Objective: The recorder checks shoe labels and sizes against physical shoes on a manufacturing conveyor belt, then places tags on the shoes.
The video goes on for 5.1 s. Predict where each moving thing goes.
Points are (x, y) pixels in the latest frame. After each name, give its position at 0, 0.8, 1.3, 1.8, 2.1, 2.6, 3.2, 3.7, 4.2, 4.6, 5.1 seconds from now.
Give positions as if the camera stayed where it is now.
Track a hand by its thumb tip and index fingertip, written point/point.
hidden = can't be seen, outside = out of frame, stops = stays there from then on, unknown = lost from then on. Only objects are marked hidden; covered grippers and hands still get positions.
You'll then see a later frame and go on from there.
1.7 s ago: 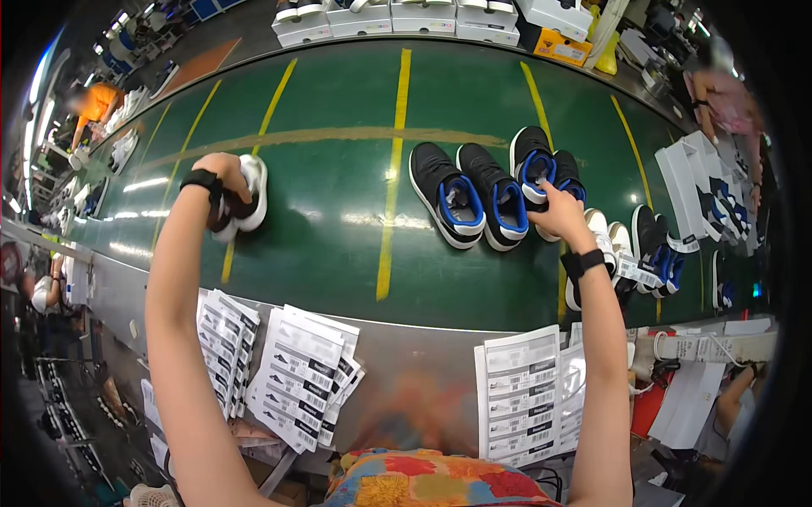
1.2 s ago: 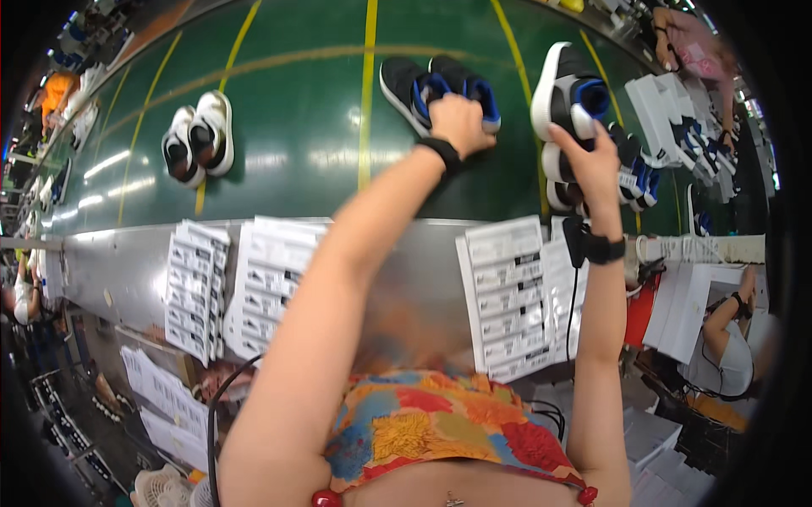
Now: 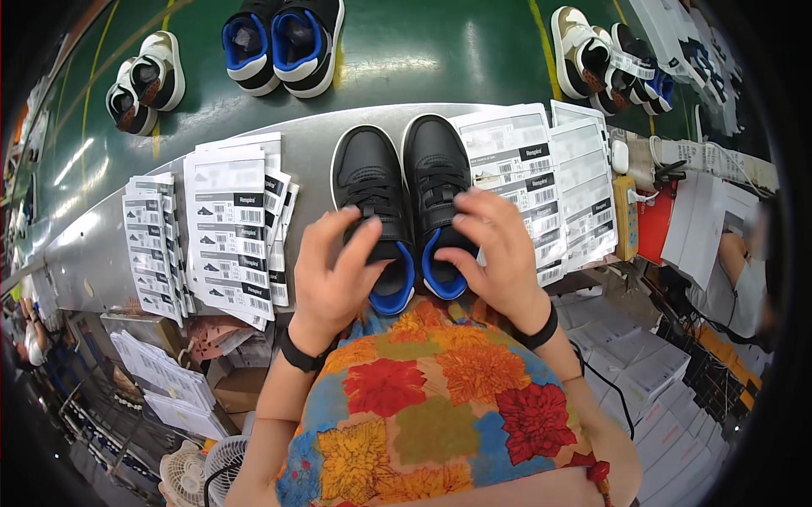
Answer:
black sneaker with blue lining: (373, 209) (384, 223) (388, 234) (374, 156) (377, 172) (386, 154) outside (482, 17) stops
black sneaker with blue lining: (439, 200) (445, 205) (480, 214) (447, 139) (448, 151) (554, 156) (548, 25) (540, 19) stops
stack of shoe label sheets: (228, 234) (228, 234) (228, 234) (228, 234) (228, 234) (228, 234) (228, 234) (229, 229) (238, 227) (234, 228) (238, 213)
barcode shoe label: hidden hidden hidden hidden hidden hidden hidden (217, 204) (217, 204) (218, 209) (176, 293)
left hand: (375, 259)/(371, 218) (393, 250)/(386, 222) (392, 147)/(382, 146) (388, 226)/(386, 203) (382, 230)/(334, 160) (348, 254)/(316, 151) (466, 24)/outside (221, 254)/(203, 220) (274, 255)/(226, 222) (272, 258)/(218, 224) (272, 251)/(198, 224)
right hand: (450, 249)/(462, 215) (456, 243)/(464, 224) (451, 139)/(448, 141) (452, 201)/(461, 180) (468, 204)/(480, 160) (578, 215)/(570, 163) (558, 58)/(570, 46) (313, 222)/(305, 210) (275, 186)/(275, 172) (276, 212)/(263, 193) (224, 291)/(224, 275)

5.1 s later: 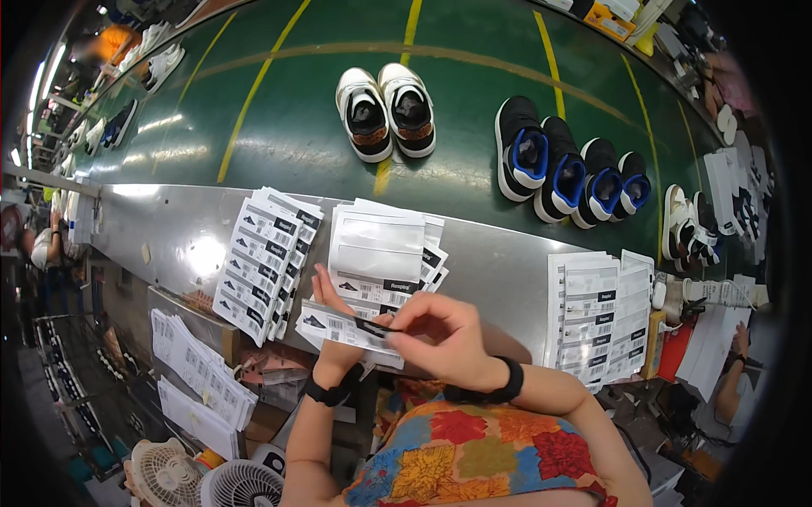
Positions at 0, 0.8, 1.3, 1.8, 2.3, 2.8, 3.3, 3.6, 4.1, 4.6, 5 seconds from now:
black sneaker with blue lining: (520, 148) (520, 148) (479, 272) (490, 299) (497, 338) (506, 327) (503, 307) (528, 308) (540, 222) (550, 172) (550, 172)
black sneaker with blue lining: (560, 170) (560, 170) (556, 275) (546, 293) (573, 326) (561, 313) (550, 303) (581, 302) (617, 247) (593, 180) (593, 180)
stack of shoe label sheets: (374, 276) (359, 282) (359, 282) (359, 282) (359, 282) (359, 282) (359, 282) (359, 282) (359, 282) (359, 282) (350, 282)
barcode shoe label: (349, 328) (677, 210) stops
left hand: (387, 317)/(326, 269) (419, 339)/(401, 287) (474, 316)/(457, 269) (483, 331)/(493, 309) (521, 281)/(512, 275) (511, 297)/(503, 283) (484, 315)/(499, 263) (492, 323)/(515, 258) (511, 241)/(534, 217) (455, 292)/(469, 276) (349, 324)/(311, 291)
right hand: (391, 341)/(394, 328) (589, 193)/(615, 174) (494, 366)/(506, 324) (533, 331)/(543, 310) (555, 277)/(551, 279) (548, 314)/(558, 300) (562, 314)/(560, 266) (592, 319)/(599, 264) (626, 264)/(635, 229) (538, 245)/(533, 234) (382, 298)/(391, 304)

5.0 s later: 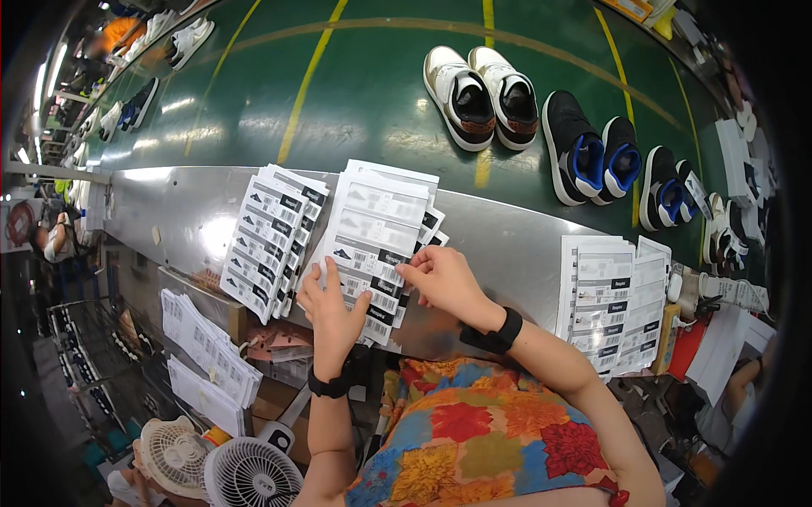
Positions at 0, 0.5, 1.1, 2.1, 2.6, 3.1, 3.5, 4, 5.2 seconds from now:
white sneaker with leopard-print heel: (458, 99) (458, 99) (458, 99) (506, 107) (523, 244) (504, 265) (538, 310) (541, 306) (547, 249)
white sneaker with leopard-print heel: (504, 98) (504, 98) (504, 98) (546, 97) (572, 243) (551, 271) (578, 317) (580, 315) (615, 276)
stack of shoe label sheets: (368, 253) (414, 240) (399, 239) stops
barcode shoe label: (370, 257) (426, 258) (583, 260) (668, 185) stops
left hand: (366, 297)/(328, 262) (404, 310)/(405, 296) (374, 278)/(375, 260) outside outside (484, 302)/(494, 273) (526, 272)/(523, 260) (533, 254)/(520, 256) (471, 320)/(451, 242)
right hand: (401, 271)/(410, 277) (469, 260)/(474, 229) (626, 273)/(627, 268) (513, 163)/(518, 125) (497, 318)/(528, 303) (539, 314)/(551, 289) (566, 275)/(564, 270) (563, 251)/(560, 258) (627, 299)/(622, 265)

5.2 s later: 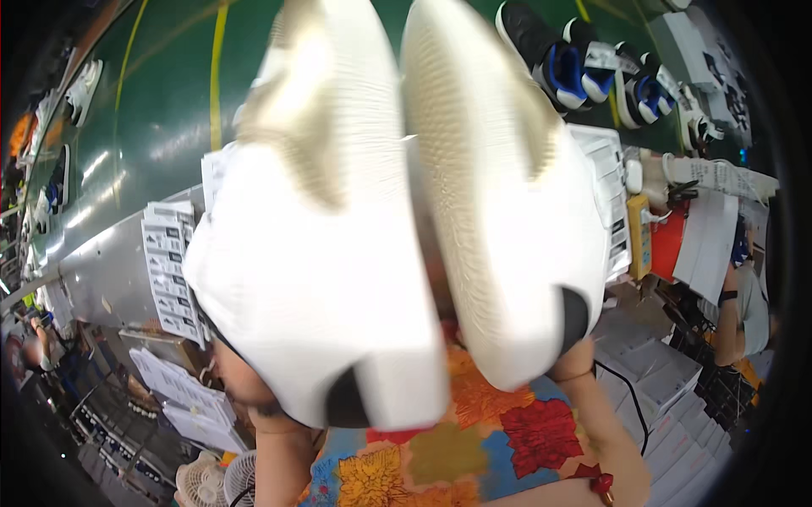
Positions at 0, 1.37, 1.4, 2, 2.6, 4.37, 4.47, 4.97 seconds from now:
white sneaker with leopard-print heel: (324, 228) (450, 49) (450, 49) (450, 49) (450, 49) (440, 33) (459, 37) (459, 37)
white sneaker with leopard-print heel: (507, 203) (513, 70) (513, 70) (513, 70) (513, 70) (492, 26) (514, 52) (514, 52)
stack of shoe label sheets: (218, 175) (218, 175) (218, 175) (218, 175) (218, 175) (254, 238) (257, 239) (240, 264)
barcode shoe label: hidden (509, 224) (508, 225) (511, 222) (643, 273) (535, 41) stops
left hand: (288, 336)/(249, 247) (464, 225)/(499, 202) (463, 225)/(498, 203) (463, 222)/(498, 203) (500, 249)/(525, 210) (297, 317)/(242, 262) (294, 322)/(242, 265) outside
right hand: (548, 223)/(535, 173) (491, 252)/(498, 247) (491, 253)/(497, 247) (503, 248)/(504, 246) (648, 285)/(650, 283) (445, 78)/(450, 46) (424, 86)/(429, 50) (412, 222)/(417, 182)

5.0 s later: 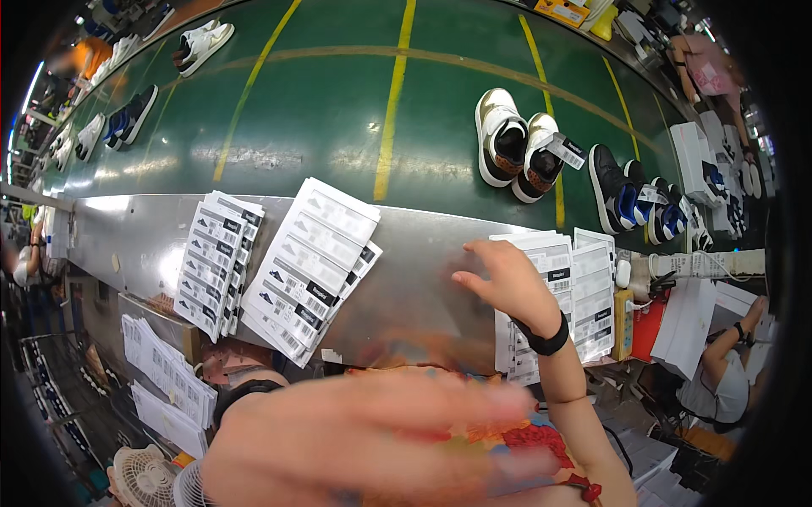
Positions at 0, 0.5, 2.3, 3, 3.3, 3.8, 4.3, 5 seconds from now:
left hand: outside/(381, 506) outside (202, 470)/outside (409, 166)/(418, 164) (412, 169)/(419, 165) stops
right hand: (458, 279)/(467, 251) (436, 310)/(449, 263) (417, 303)/(422, 272) (418, 293)/(428, 244) (429, 313)/(434, 254) (427, 318)/(434, 251) (431, 313)/(435, 254) (434, 319)/(440, 253)

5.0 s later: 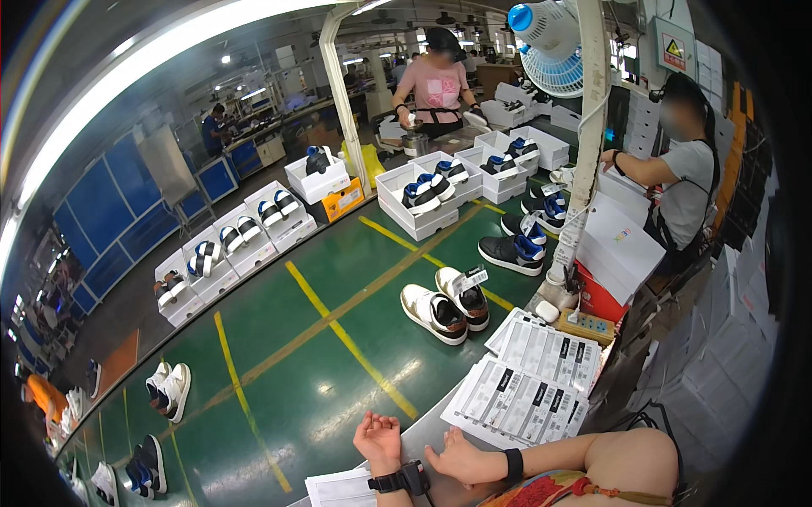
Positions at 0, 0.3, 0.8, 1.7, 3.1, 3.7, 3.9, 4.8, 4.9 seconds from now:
white sneaker with leopard-print heel: (434, 314) (434, 314) (434, 314) (434, 314) (434, 314) (452, 282) (460, 284) stops
white sneaker with leopard-print heel: (463, 299) (463, 299) (463, 299) (463, 299) (463, 299) (480, 262) stops
left hand: (365, 419)/(367, 413) (367, 419)/(367, 412) (368, 419)/(368, 412) (370, 418)/(369, 412) (371, 419)/(370, 413) (365, 411)/(366, 407) (357, 392)/(357, 387) (206, 406)/(190, 397) (211, 406)/(193, 398)
right hand: (470, 478)/(429, 446) (472, 479)/(429, 446) (472, 479)/(430, 446) (471, 477)/(431, 446) (446, 469)/(439, 445) (470, 305)/(471, 288) (438, 415)/(422, 397) (474, 471)/(430, 463) (472, 472)/(431, 464)

